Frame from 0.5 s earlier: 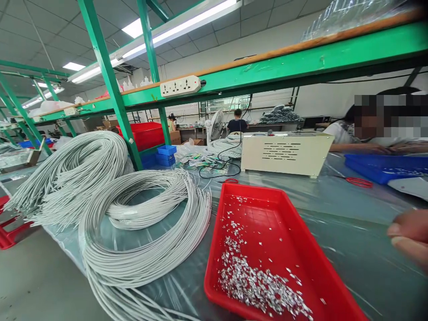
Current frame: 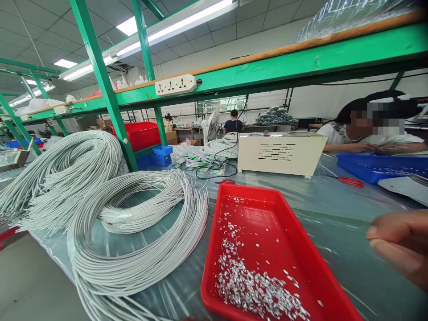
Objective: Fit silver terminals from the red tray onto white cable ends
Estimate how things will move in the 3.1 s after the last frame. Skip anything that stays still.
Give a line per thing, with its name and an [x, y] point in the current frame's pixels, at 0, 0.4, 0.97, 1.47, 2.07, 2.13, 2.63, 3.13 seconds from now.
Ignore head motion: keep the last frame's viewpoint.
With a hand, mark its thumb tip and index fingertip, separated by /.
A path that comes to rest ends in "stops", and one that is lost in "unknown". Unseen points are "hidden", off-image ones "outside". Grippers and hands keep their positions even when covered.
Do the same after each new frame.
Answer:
black tweezers: hidden hidden [282, 231] [297, 223] [254, 240] [253, 240] [254, 243] [252, 245]
small bunch of white cables: hidden hidden hidden [186, 250] [224, 247] [224, 246] [220, 241] [217, 240]

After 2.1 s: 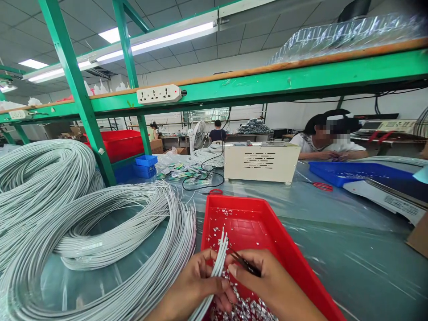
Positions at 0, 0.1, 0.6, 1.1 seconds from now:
small bunch of white cables: [214, 276] [214, 276] [209, 270] [207, 270]
left hand: [236, 279]/[227, 266] [237, 281]/[228, 272] [227, 293]/[219, 279] [229, 281]/[227, 281]
right hand: [225, 263]/[231, 279] [222, 267]/[229, 282] [221, 269]/[223, 283] [223, 270]/[231, 284]

